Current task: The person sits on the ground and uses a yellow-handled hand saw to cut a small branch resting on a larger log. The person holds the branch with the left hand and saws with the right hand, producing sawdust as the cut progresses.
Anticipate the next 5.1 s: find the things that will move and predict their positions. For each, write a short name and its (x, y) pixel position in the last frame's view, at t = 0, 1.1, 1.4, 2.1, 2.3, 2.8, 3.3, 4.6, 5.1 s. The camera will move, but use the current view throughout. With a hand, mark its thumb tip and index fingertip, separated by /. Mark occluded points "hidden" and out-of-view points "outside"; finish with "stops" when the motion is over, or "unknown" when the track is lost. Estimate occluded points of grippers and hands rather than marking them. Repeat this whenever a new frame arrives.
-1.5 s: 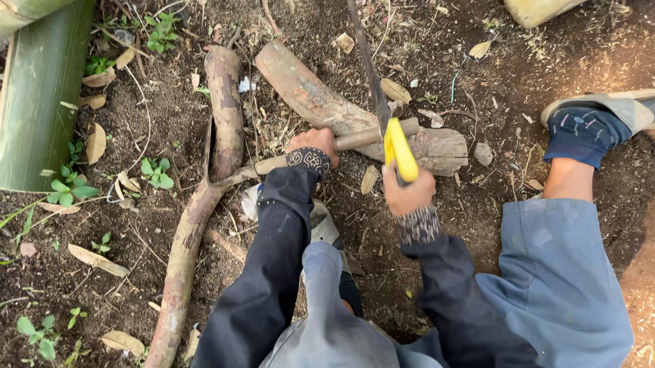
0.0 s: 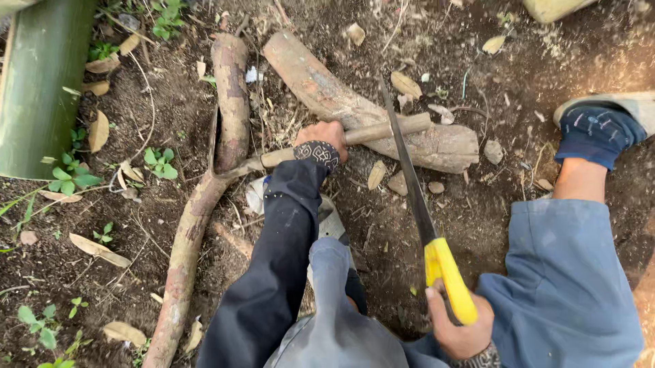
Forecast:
yellow-handled hand saw: (425, 225) (405, 158) (411, 178) (395, 199) (408, 202) (392, 107) (396, 121) (398, 123) (417, 220)
right hand: (428, 286)/(433, 279) (408, 223)/(412, 222) (413, 231)/(415, 228) (389, 246)/(391, 239) (406, 260)/(412, 258) (395, 171)/(398, 169) (399, 179)/(400, 177) (405, 184)/(408, 181) (419, 272)/(424, 263)

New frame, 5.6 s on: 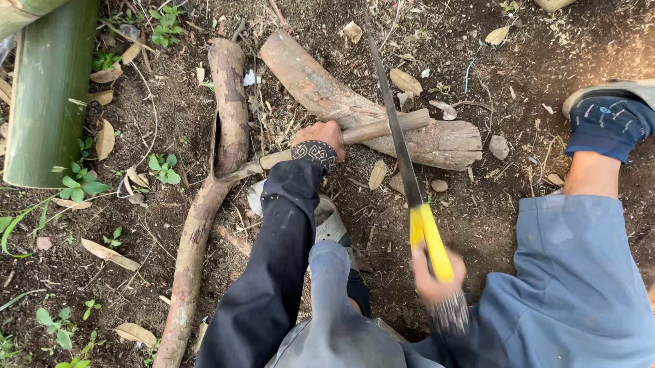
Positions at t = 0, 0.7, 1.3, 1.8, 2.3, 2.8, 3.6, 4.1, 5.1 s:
yellow-handled hand saw: (412, 192) (419, 214) (386, 83) (411, 175) (427, 227) (395, 109) (402, 149) (401, 129) (423, 211)
right hand: (414, 249)/(417, 243) (425, 275)/(428, 270) (393, 144)/(408, 148) (419, 227)/(432, 233) (436, 292)/(439, 284) (403, 174)/(408, 173) (405, 209)/(409, 207) (410, 184)/(412, 181) (430, 273)/(433, 266)

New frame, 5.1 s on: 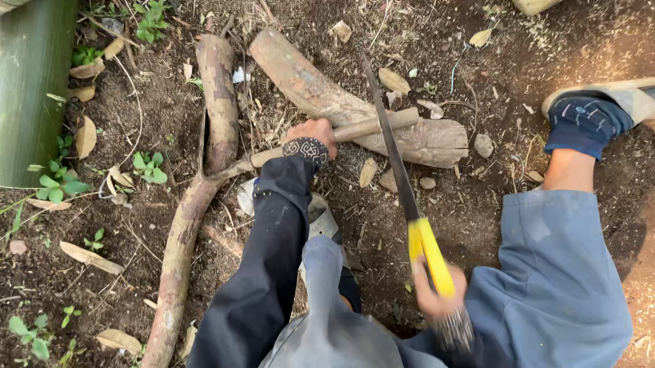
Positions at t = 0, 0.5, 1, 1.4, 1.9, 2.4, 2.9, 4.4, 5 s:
yellow-handled hand saw: (409, 206) (388, 126) (389, 134) (413, 219) (390, 126) (392, 117) (410, 210) (389, 111) (413, 178)
right hand: (417, 266)/(420, 259) (394, 187)/(397, 186) (399, 189)/(400, 189) (419, 280)/(421, 273) (396, 188)/(401, 187) (397, 176)/(401, 173) (413, 258)/(414, 255) (397, 178)/(400, 180) (427, 244)/(430, 239)

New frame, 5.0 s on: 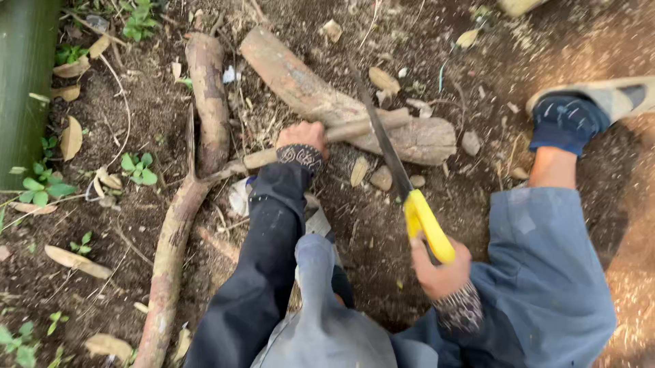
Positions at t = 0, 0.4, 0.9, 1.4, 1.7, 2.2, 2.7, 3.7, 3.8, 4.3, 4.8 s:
yellow-handled hand saw: (402, 181) (398, 188) (382, 147) (393, 164) (396, 177) (383, 134) (401, 194) (389, 153) (400, 208) (380, 115) (390, 139)
right hand: (417, 245)/(419, 240) (408, 250)/(410, 248) (391, 203)/(392, 201) (401, 221)/(403, 221) (402, 237)/(404, 236) (389, 193)/(392, 192) (408, 250)/(409, 248) (390, 212)/(392, 210) (402, 261)/(404, 257) (386, 177)/(390, 176) (396, 200)/(397, 197)

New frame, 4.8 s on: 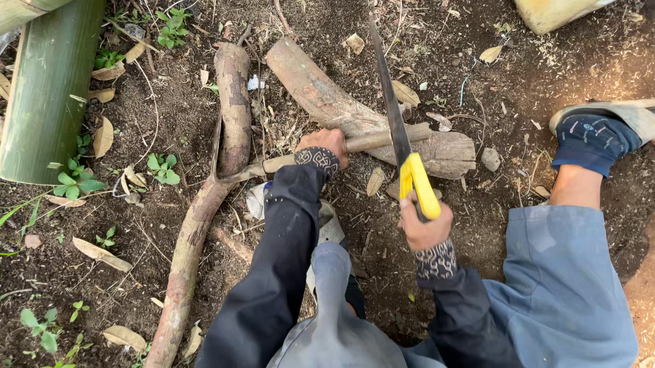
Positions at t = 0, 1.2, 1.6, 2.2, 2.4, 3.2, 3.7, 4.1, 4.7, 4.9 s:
yellow-handled hand saw: (402, 145) (419, 204) (405, 181) (397, 135) (424, 252) (428, 257) (409, 187) (404, 159) (405, 211) (422, 213)
left hand: (341, 161)/(333, 150) (341, 152)/(331, 149) (337, 157)/(330, 146) (338, 151)/(332, 145) (339, 156)/(331, 145) (339, 151)/(330, 146) (339, 157)/(332, 147) (339, 153)/(330, 145) (332, 148)/(319, 135) (325, 78)/(303, 47)
right hand: (406, 206)/(408, 204) (428, 266)/(428, 268) (413, 245)/(416, 250) (405, 205)/(411, 207) (429, 316)/(434, 308) (430, 310)/(435, 301) (413, 249)/(416, 262) (405, 217)/(407, 213) (403, 266)/(408, 261) (413, 261)/(419, 258)

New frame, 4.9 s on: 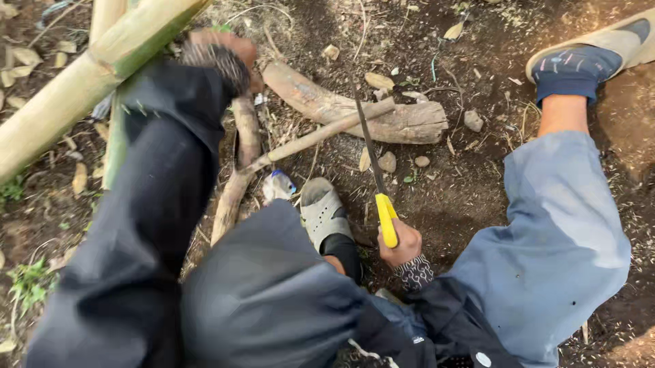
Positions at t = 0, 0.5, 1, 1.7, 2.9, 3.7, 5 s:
yellow-handled hand saw: (380, 184) (368, 181) (348, 147) (344, 128) (355, 161) (331, 101) (337, 113)
left hand: (260, 81)/(238, 61) (310, 133)/(301, 126) (302, 146)/(295, 145) (304, 145)/(296, 137) (305, 147)/(297, 142) (304, 144)/(297, 139) (306, 144)/(299, 136)
right hand: (380, 230)/(386, 227) (375, 233)/(385, 226) (355, 192)/(367, 187) (356, 175)/(362, 172) (366, 204)/(370, 195) (342, 150)/(349, 146) (348, 164)/(352, 163)

